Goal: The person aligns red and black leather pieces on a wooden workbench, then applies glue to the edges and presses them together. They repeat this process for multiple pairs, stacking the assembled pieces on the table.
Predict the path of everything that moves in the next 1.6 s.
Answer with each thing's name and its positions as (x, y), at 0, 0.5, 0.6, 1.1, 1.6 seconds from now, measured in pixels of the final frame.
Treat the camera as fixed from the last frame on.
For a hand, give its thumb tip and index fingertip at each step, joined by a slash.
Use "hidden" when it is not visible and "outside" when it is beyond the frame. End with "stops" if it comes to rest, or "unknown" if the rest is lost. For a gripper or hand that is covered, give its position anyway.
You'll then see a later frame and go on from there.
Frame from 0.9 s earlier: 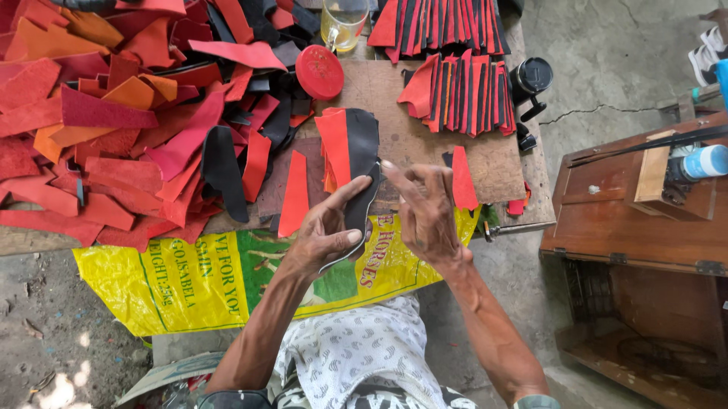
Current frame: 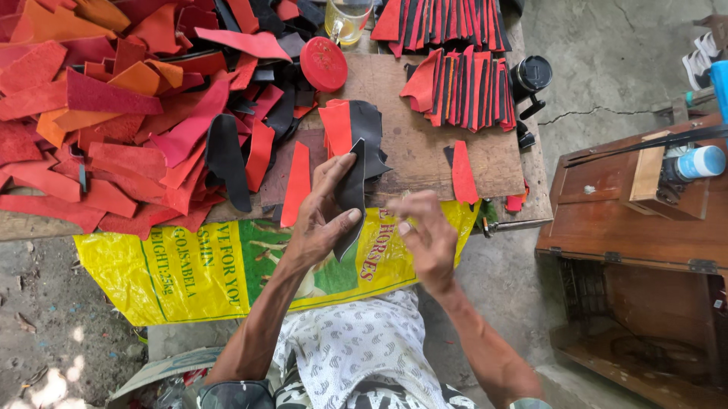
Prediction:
right hand: (404, 224)/(398, 203) (401, 234)/(372, 187) (401, 238)/(372, 187) (391, 234)/(380, 184) (392, 245)/(365, 215)

